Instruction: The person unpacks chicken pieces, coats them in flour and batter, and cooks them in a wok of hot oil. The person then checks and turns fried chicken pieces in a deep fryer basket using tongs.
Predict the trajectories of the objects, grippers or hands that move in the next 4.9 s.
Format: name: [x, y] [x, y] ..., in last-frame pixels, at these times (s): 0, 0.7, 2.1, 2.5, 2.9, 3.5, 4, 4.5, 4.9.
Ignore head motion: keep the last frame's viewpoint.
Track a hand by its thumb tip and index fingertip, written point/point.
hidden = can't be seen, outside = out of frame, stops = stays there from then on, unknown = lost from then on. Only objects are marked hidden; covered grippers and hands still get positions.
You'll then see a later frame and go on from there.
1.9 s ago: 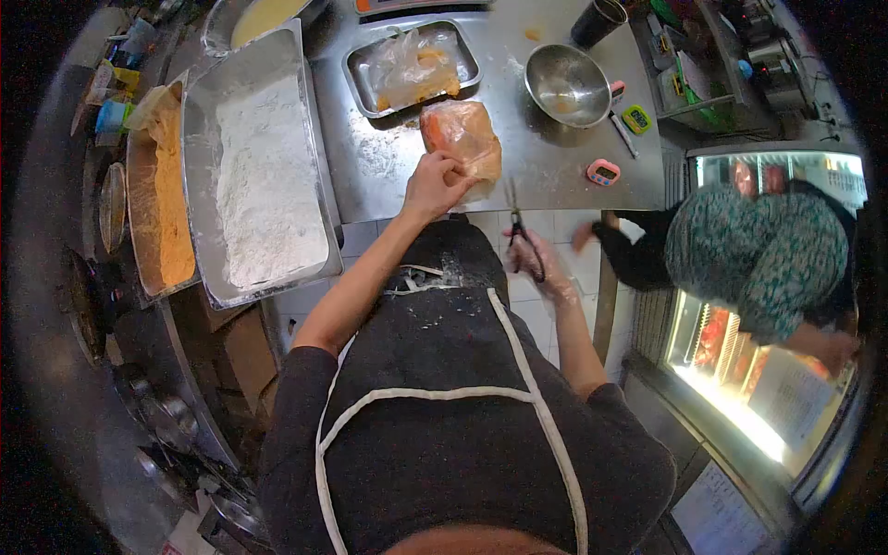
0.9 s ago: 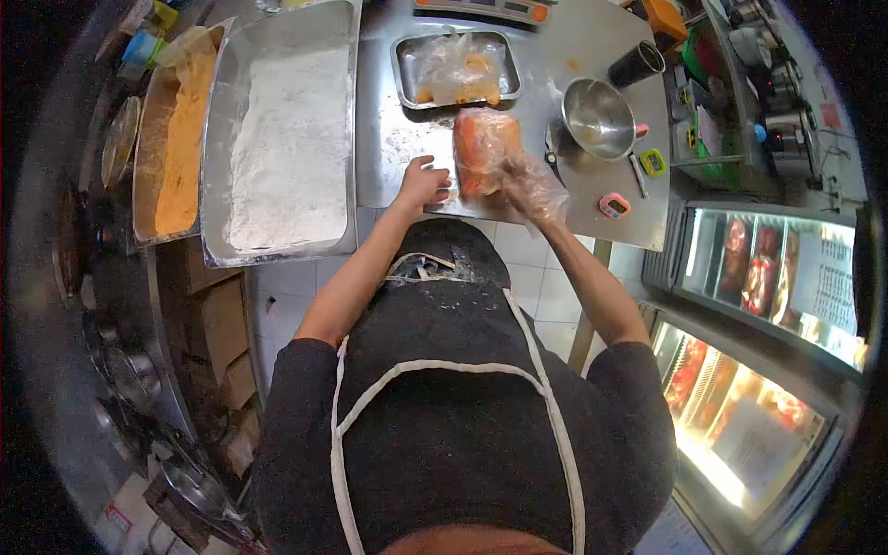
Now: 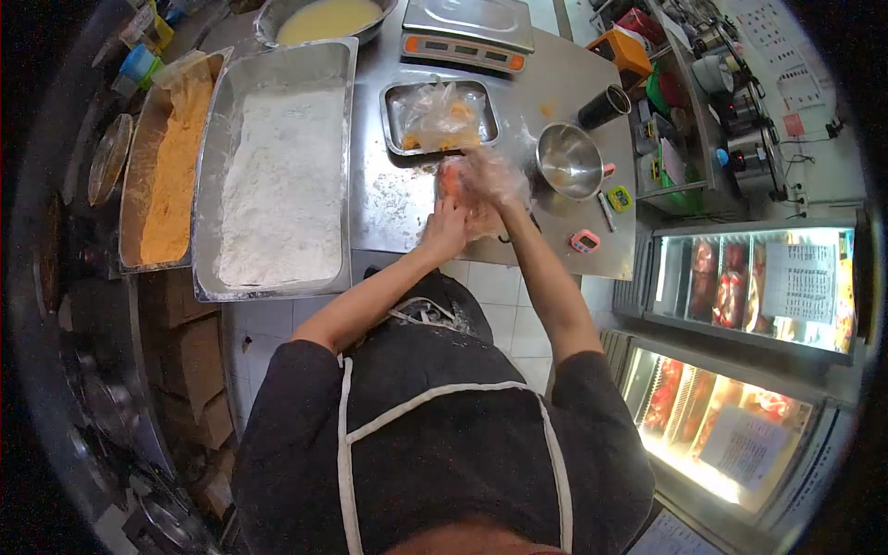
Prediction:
clear and orange bag of chicken: [469, 194] [470, 216] [449, 219] [449, 207] [458, 226] [457, 225] [463, 215] [452, 215] [452, 212]
left hand: [466, 226]/[463, 216] [466, 223]/[426, 174] [419, 162]/[418, 162] [409, 166]/[412, 168] [457, 186]/[453, 170] [447, 198]/[441, 188] [439, 213]/[416, 231] [444, 223]/[431, 214] [458, 251]/[453, 239]
right hand: [464, 159]/[470, 151] [445, 182]/[461, 178] [468, 185]/[475, 180] [505, 186]/[514, 170] [460, 188]/[462, 179] [451, 195]/[452, 180] [491, 177]/[497, 179] [463, 225]/[475, 207] [465, 249]/[473, 232]

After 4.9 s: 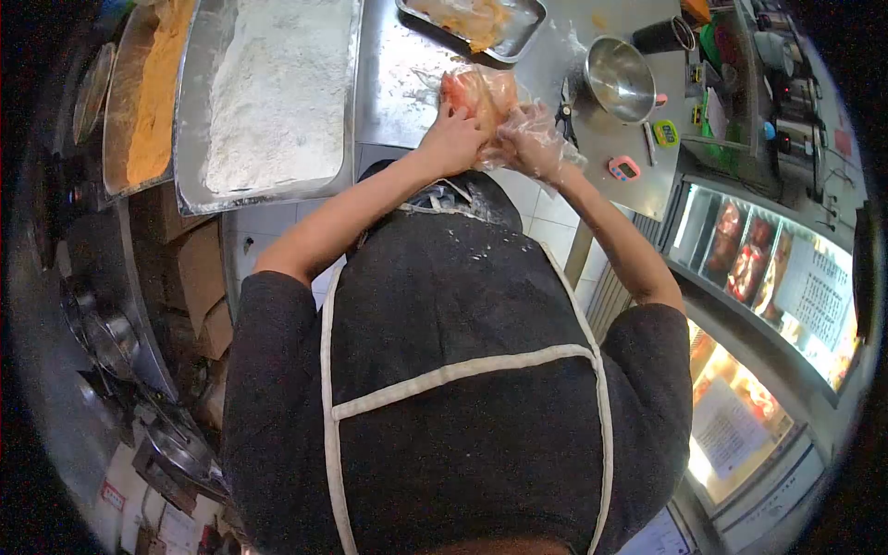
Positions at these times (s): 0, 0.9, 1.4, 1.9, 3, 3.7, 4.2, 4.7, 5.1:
clear and orange bag of chicken: [481, 108] [492, 109] [486, 109] [504, 99] outside [647, 42] [598, 57] outside [478, 2]
crumpled empty plastic bag: [468, 18] [468, 18] [468, 18] [468, 18] [469, 14] outside [415, 13] stops
left hand: [484, 153]/[480, 139] [440, 137]/[429, 137] [463, 119]/[460, 128] [466, 119]/[460, 101] [501, 12]/[499, 9] outside outside [169, 235]/[164, 220] [299, 277]/[299, 271]
right hand: [493, 153]/[504, 134] [540, 80]/[542, 95] [474, 94]/[503, 63] [561, 35]/[562, 54] unknown

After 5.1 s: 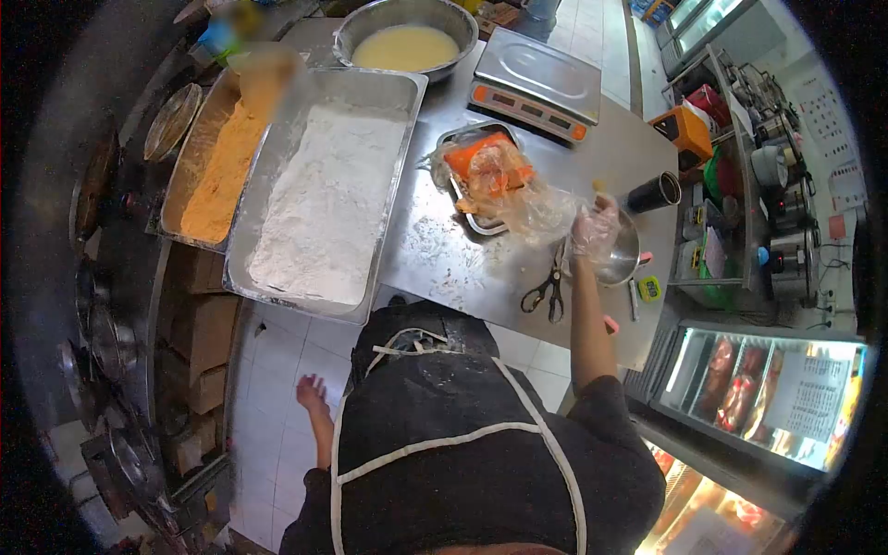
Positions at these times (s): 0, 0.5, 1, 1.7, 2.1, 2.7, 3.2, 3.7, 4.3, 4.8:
raw chicken piece: hidden hidden hidden [393, 160] [307, 208] [330, 250] [309, 241] [280, 217] stops
raw chicken piece: hidden hidden hidden hidden hidden hidden hidden hidden [498, 180] [337, 215]
left hand: [304, 375]/[305, 371] [326, 372]/[328, 372] [313, 389]/[314, 385] [259, 336]/[260, 331] [256, 245]/[260, 237] [296, 220]/[316, 233] [284, 216]/[296, 224] [250, 253]/[256, 254] [281, 246]/[287, 244] [329, 215]/[340, 209]
right hand: [584, 198]/[587, 197] [498, 191]/[512, 167] [497, 186]/[508, 176] [386, 146]/[365, 144] [288, 197]/[289, 199] [303, 224]/[320, 226] [300, 216]/[315, 220] [513, 187]/[517, 185] [503, 172]/[509, 168] [347, 235]/[346, 218]

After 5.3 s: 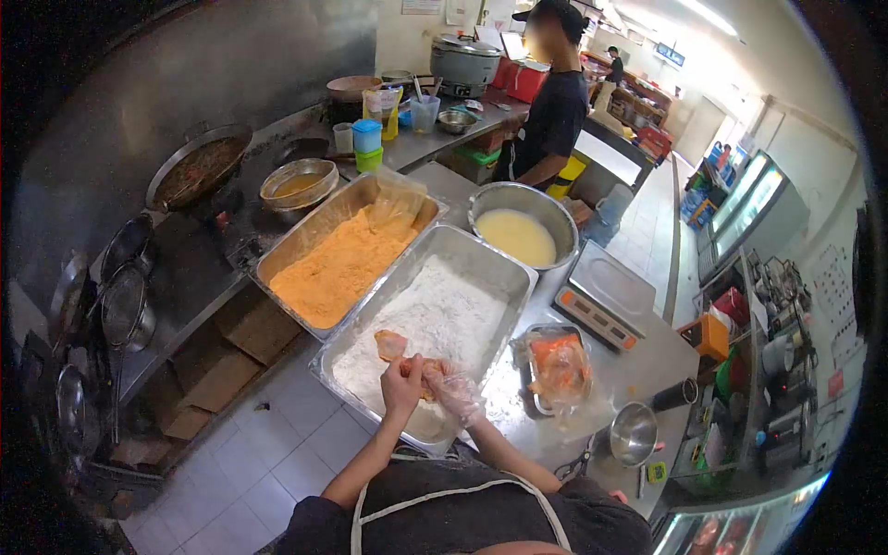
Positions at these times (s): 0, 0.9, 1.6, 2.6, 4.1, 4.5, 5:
raw chicken piece: [431, 375] [450, 372] [391, 332] stops
raw chicken piece: hidden hidden hidden hidden [407, 384] [407, 341] [407, 341]
left hand: [419, 357]/[413, 371] [448, 342]/[452, 360] [438, 375]/[434, 380] [444, 384]/[444, 387] [437, 357]/[453, 367] [407, 341]/[395, 323] [382, 376]/[378, 364]
right hand: [428, 364]/[419, 372] [465, 356]/[455, 355] [558, 382]/[565, 377] [555, 379]/[566, 375] [447, 379]/[452, 380] [564, 372]/[568, 367] [561, 371]/[562, 367]

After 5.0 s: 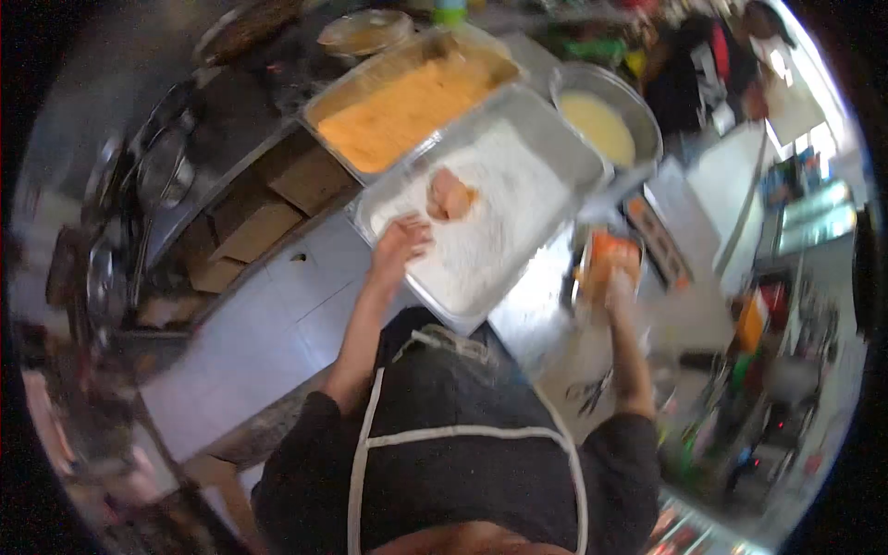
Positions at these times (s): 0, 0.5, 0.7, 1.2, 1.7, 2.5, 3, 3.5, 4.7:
raw chicken piece: hidden [642, 271] [521, 239] [478, 260] [474, 218] [449, 195] [479, 171] stops
left hand: [420, 230]/[419, 216] [471, 247]/[473, 236] [510, 244]/[508, 235] [466, 225]/[478, 242] [486, 228]/[488, 239] [459, 195]/[458, 198] [485, 250]/[484, 244] [491, 263]/[490, 256] [520, 259]/[521, 254]
right hand: [610, 282]/[611, 278] [620, 272]/[622, 269] [528, 249]/[531, 247] [477, 227]/[480, 249] [500, 221]/[501, 223] [554, 242]/[535, 254] [608, 293]/[613, 288] [620, 286]/[620, 282] [632, 291]/[633, 292]

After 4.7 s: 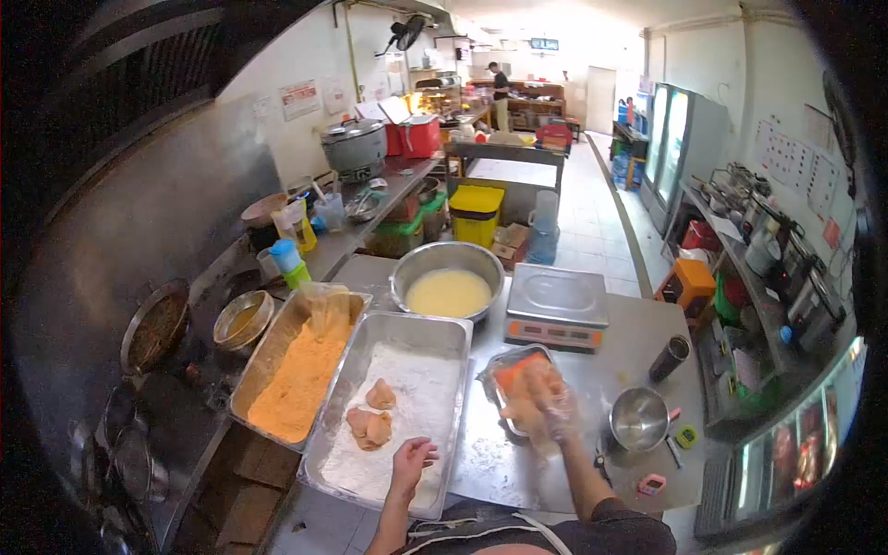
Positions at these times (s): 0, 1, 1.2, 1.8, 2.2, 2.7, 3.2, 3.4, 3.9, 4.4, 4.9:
raw chicken piece: [358, 420] [358, 420] [358, 420] [358, 420] [358, 420] [358, 420] [387, 403] [383, 405] hidden hidden hidden
raw chicken piece: [377, 429] [377, 429] [377, 429] [377, 429] [368, 429] [402, 437] [402, 437] [402, 437] [402, 437] hidden hidden
raw chicken piece: hidden [398, 456] [417, 456] [433, 467] [422, 456] stops
left hand: [429, 445]/[430, 441] [386, 439]/[394, 444] [384, 439]/[394, 444] [377, 446]/[392, 457] [309, 457]/[306, 454] [314, 457]/[309, 453] [315, 456]/[309, 451] [318, 456]/[312, 451] [325, 460]/[318, 454] [311, 467]/[306, 461] [317, 462]/[310, 456]
right hand: [540, 394]/[544, 393] [397, 444]/[395, 438] [391, 438]/[395, 435] [376, 448]/[378, 451] [359, 443]/[361, 421] [356, 437]/[363, 426] [376, 400]/[379, 393] [367, 394]/[369, 387] [333, 430]/[336, 423] [332, 459]/[332, 453] [365, 439]/[364, 438]

